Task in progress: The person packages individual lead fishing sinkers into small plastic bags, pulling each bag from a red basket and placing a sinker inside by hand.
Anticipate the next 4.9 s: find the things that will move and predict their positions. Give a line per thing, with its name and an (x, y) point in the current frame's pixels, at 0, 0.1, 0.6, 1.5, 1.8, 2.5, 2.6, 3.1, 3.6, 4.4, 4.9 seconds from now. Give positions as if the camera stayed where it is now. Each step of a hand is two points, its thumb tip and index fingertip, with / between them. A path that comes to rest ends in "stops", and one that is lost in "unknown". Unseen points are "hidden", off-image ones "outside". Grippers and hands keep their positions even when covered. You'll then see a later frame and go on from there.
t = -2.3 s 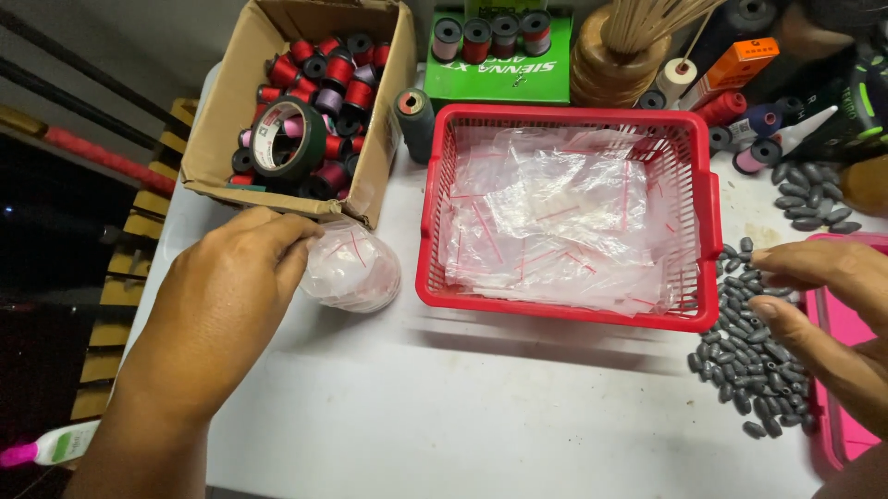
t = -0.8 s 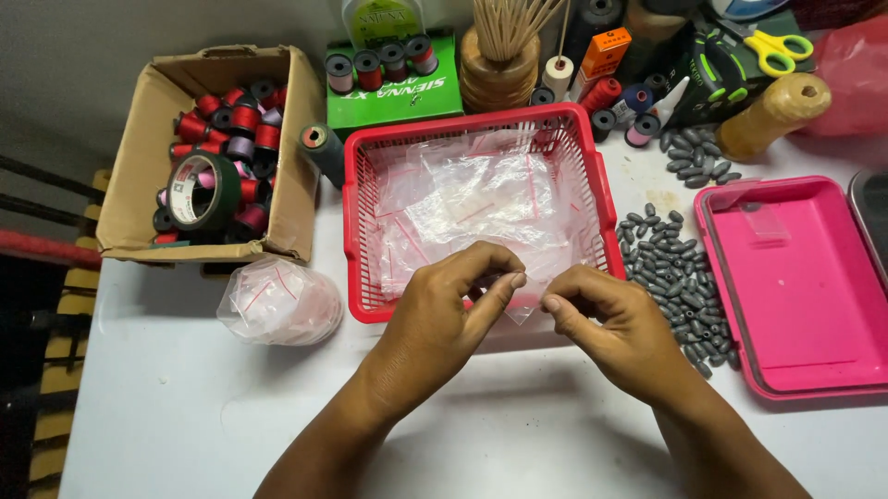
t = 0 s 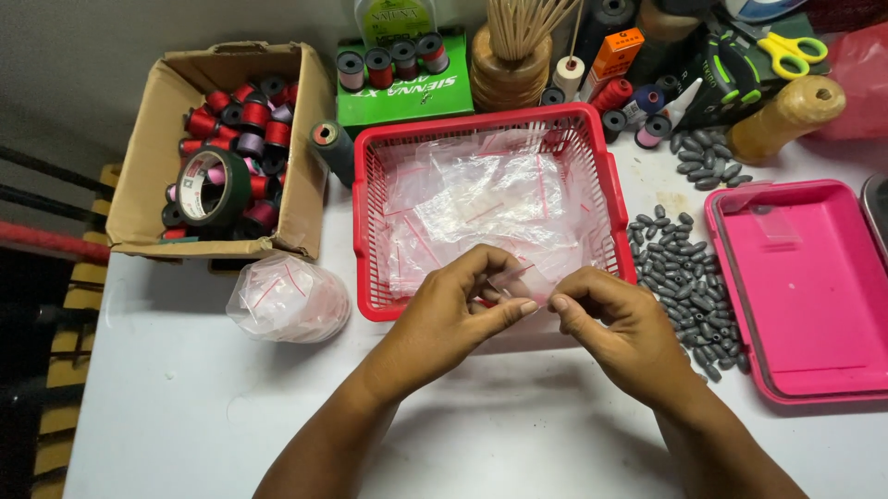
small clear zip bag: (527, 284) (527, 282) (537, 300) (519, 330) (529, 326) (546, 344) (545, 341) (545, 334) (529, 337) (502, 343) (530, 354)
left hand: (529, 306)/(521, 270) (527, 304)/(521, 274) (527, 315)/(525, 305) (502, 343)/(496, 347) (504, 357)/(489, 323) (529, 349)/(518, 323) (528, 347)/(516, 318) (539, 369)/(533, 320) (535, 366)/(531, 325) (518, 361)/(514, 313) (545, 370)/(540, 339)
right hand: (554, 299)/(547, 311) (554, 297)/(546, 309) (554, 310)/(548, 310) (541, 330)/(537, 322) (544, 327)/(555, 351) (577, 358)/(577, 343) (558, 359)/(578, 337) (543, 351)/(540, 341) (522, 369)/(511, 361) (704, 302)/(673, 284) (632, 288)/(632, 279)

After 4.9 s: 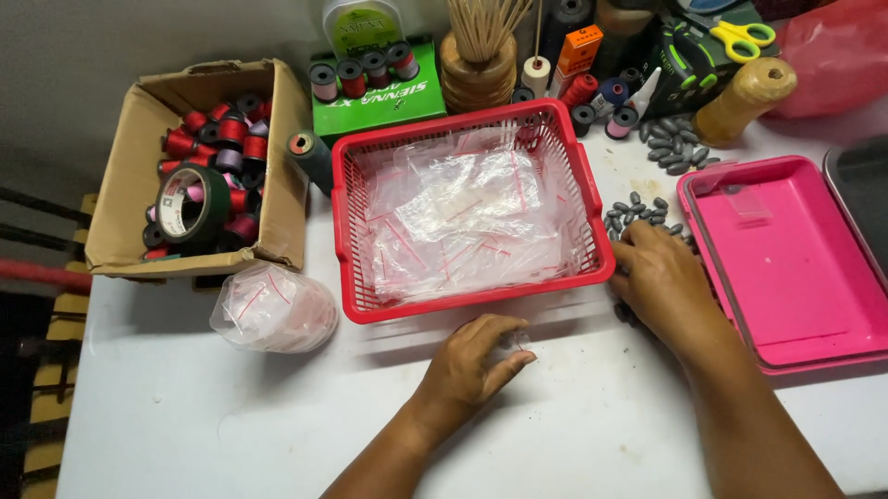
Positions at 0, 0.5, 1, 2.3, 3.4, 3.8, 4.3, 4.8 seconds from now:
small clear zip bag: (515, 342) (516, 338) (509, 336) (488, 294) (538, 330) (531, 327) (525, 330) (522, 333)
gray lead sinker: hidden hidden hidden (555, 244) (540, 343) (517, 332) (528, 353) (520, 339)
left hand: (531, 357)/(524, 327) (535, 345)/(535, 324) (532, 339)/(531, 320) (519, 301)/(505, 266) (555, 364)/(537, 299) (531, 344)/(532, 323) (524, 348)/(524, 335) (512, 336)/(503, 332)
right hand: (613, 273)/(613, 264) (637, 229)/(638, 209) (650, 224)/(649, 206) (559, 252)/(562, 236) (554, 328)/(543, 320) (542, 331)/(535, 337) (537, 337)/(536, 344) (533, 339)/(531, 332)

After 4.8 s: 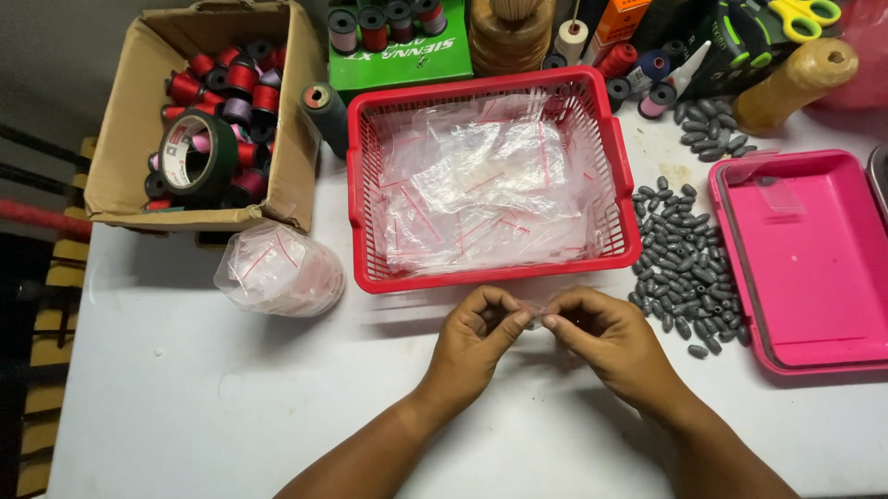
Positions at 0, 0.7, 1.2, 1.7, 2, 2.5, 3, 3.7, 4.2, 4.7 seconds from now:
small clear zip bag: (536, 316) (537, 319) (535, 321) (533, 327) (535, 329) (536, 327) (536, 324) (539, 329) (545, 332) (546, 332)
left hand: (526, 318)/(516, 313) (528, 323)/(531, 308) (532, 326)/(528, 316) (531, 327)/(530, 322) (529, 325)/(526, 322) (533, 330)/(530, 323) (533, 330)/(533, 326) (531, 327)/(524, 331) (532, 333)/(522, 337) (542, 335)/(538, 333)
right hand: (547, 323)/(544, 316) (547, 318)/(542, 311) (544, 324)/(543, 319) (538, 329)/(539, 327) (543, 326)/(543, 325) (539, 329)/(539, 329) (538, 333)/(540, 336) (554, 332)/(547, 334) stops

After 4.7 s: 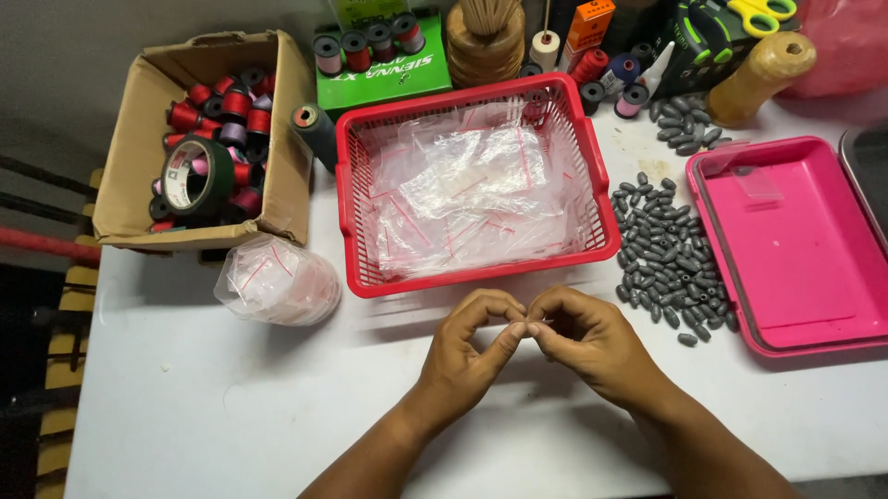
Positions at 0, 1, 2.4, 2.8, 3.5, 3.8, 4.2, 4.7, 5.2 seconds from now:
small clear zip bag: (529, 324) (518, 325) (530, 330) (522, 337) (537, 335) (530, 335) (537, 339) (540, 343) (775, 256)
left hand: (523, 326)/(521, 326) (523, 329)/(521, 320) (526, 341)/(530, 319) (517, 328)/(512, 314) (527, 337)/(520, 340) (521, 332)/(520, 338) (528, 338)/(525, 346) (537, 341)/(537, 329) (549, 354)/(551, 339)
right hand: (529, 327)/(533, 333) (530, 324)/(532, 327) (535, 325)/(512, 309) (525, 333)/(510, 334) (535, 342)/(546, 338) (539, 338)/(543, 345) (542, 339)/(547, 349) (544, 350)/(550, 352) (785, 263)/(770, 249)

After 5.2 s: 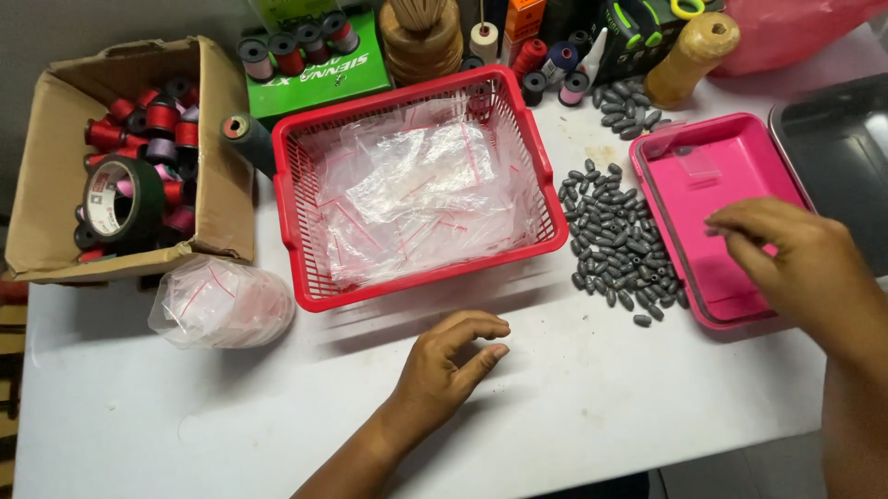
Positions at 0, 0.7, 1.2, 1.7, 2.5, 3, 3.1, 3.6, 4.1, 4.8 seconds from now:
small clear zip bag: (713, 231) (704, 178) (703, 158) (690, 133) (707, 139) (696, 133) (696, 132) (685, 132) stops
small zip bag with sinker: (697, 165) (697, 165) (690, 160) (669, 141) stops
right hand: (723, 238)/(709, 225) (704, 195)/(698, 180) (717, 170)/(704, 152) (705, 147)/(699, 129) (735, 138)/(729, 128) (724, 125)/(721, 113) (726, 124)/(722, 116) (777, 89)/(774, 63) (840, 187)/(802, 155) (503, 305)/(495, 295)

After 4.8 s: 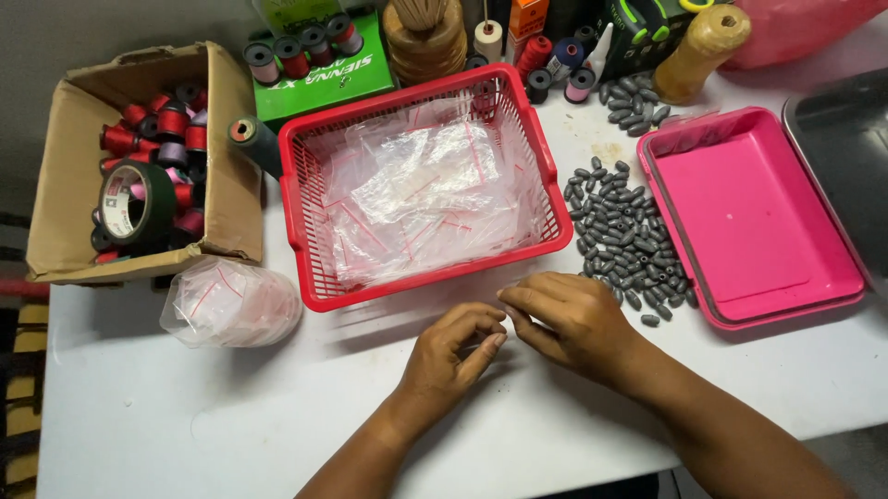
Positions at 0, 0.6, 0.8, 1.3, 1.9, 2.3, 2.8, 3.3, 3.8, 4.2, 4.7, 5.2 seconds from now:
small clear zip bag: hidden hidden hidden hidden hidden (209, 287) (204, 287) (406, 359) (482, 327) (484, 313) (490, 328) (487, 322)
left hand: (501, 337)/(501, 337) (500, 336)/(500, 334) (501, 336)/(499, 336) (380, 246)/(385, 245) (188, 248)/(172, 239) (218, 284)/(203, 264) (206, 290)/(189, 285) (416, 369)/(423, 355) (485, 329)/(485, 324) (475, 329)/(468, 315) (477, 334)/(466, 329) (482, 340)/(471, 315)
right hand: (507, 308)/(499, 298) (505, 317)/(500, 307) (503, 318)/(498, 309) (492, 330)/(487, 328) (490, 339)/(488, 332) (485, 340)/(482, 333) (489, 337)/(489, 330) (498, 334)/(483, 313) (494, 338)/(482, 327) (504, 324)/(509, 325) (504, 337)/(471, 336) (497, 342)/(467, 322)

